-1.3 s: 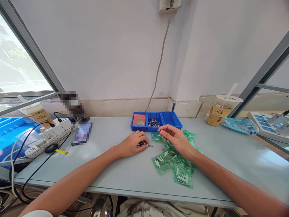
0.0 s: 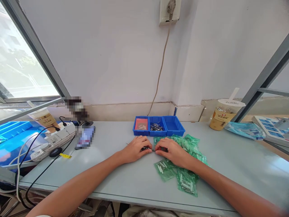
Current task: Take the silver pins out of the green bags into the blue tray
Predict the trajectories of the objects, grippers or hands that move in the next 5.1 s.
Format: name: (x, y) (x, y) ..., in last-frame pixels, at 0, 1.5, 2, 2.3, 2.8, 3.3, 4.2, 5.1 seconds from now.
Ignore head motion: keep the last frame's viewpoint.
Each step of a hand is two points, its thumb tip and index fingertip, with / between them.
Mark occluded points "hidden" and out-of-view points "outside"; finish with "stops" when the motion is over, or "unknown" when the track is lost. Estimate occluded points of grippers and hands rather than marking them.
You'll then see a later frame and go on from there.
silver pin: (154, 151) (165, 131) (159, 135) (163, 132) hidden hidden hidden hidden
silver pin: hidden (154, 150) (154, 150) (154, 150) (154, 150) (154, 150) (159, 137) hidden
right hand: (156, 151)/(157, 153) (166, 131)/(166, 138) (162, 136)/(166, 138) (165, 132)/(167, 139) (165, 129)/(163, 128) (158, 149)/(160, 153) (163, 138)/(165, 140) (165, 130)/(162, 130)

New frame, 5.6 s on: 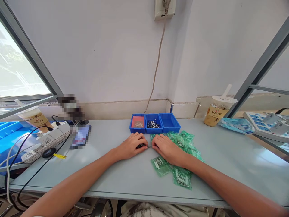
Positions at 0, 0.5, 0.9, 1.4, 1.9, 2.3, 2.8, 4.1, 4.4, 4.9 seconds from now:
silver pin: (151, 146) (155, 134) (157, 130) stops
left hand: (147, 148)/(147, 147) (142, 144)/(147, 145) (142, 143)/(145, 144) (147, 153)/(147, 143) (146, 154)/(146, 141) (145, 161)/(145, 142) (145, 158)/(146, 143) (147, 151)/(145, 151) (144, 147)/(145, 144) (143, 147)/(138, 138)
right hand: (154, 145)/(155, 149) (160, 134)/(157, 138) (160, 133)/(159, 134) stops

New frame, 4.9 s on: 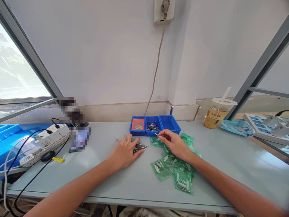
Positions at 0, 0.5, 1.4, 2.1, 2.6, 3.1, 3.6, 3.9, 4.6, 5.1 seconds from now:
silver pin: (157, 135) (158, 135) (158, 133) (160, 129) hidden hidden hidden hidden hidden hidden
silver pin: hidden hidden hidden hidden (149, 145) (149, 147) (149, 148) (149, 148) (154, 138) (156, 136)
left hand: (143, 150)/(138, 141) (144, 149)/(141, 144) (144, 147)/(143, 144) (145, 147)/(143, 145) (146, 148)/(145, 146) stops
right hand: (159, 136)/(159, 138) (160, 134)/(158, 138) (159, 135)/(162, 136) (161, 132)/(164, 138) (156, 137)/(157, 136) (154, 146)/(154, 150) (151, 150)/(153, 152) (153, 148)/(155, 153) (157, 139)/(158, 142) (158, 136)/(158, 142)

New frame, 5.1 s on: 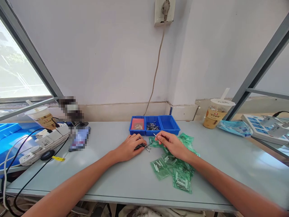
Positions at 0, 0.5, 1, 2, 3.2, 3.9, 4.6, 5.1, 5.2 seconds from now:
silver pin: (155, 136) (156, 132) (156, 133) (158, 130) (161, 127) hidden hidden hidden hidden
right hand: (158, 136)/(158, 142) (159, 134)/(159, 136) (159, 134)/(157, 137) (161, 133)/(159, 136) (163, 128)/(167, 137) (153, 145)/(151, 146) (153, 150)/(148, 152) (152, 152)/(151, 151) (151, 152)/(150, 153)

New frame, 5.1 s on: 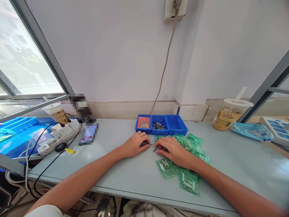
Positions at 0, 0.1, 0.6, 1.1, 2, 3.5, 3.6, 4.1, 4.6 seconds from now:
silver pin: (155, 149) (154, 149) (153, 149) (155, 148) (166, 134) (167, 129) hidden hidden hidden
right hand: (157, 150)/(157, 149) (157, 151)/(155, 151) (157, 150)/(153, 151) (161, 146)/(159, 152) (167, 131)/(169, 135) (167, 127)/(171, 136) (169, 125)/(166, 129) (156, 150)/(154, 150) (157, 151)/(149, 150)

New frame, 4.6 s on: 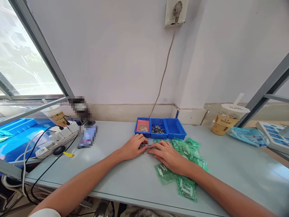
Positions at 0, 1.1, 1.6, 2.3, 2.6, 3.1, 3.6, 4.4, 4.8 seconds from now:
silver pin: (146, 153) (157, 143) (158, 139) (160, 140) (158, 143) (160, 142) (163, 137) hidden hidden
right hand: (156, 155)/(148, 154) (162, 143)/(161, 146) (161, 140)/(161, 143) (162, 141)/(164, 141) (161, 143)/(159, 145) (161, 143)/(163, 142) (164, 137)/(163, 142) (160, 139)/(159, 140) (154, 149)/(154, 152)

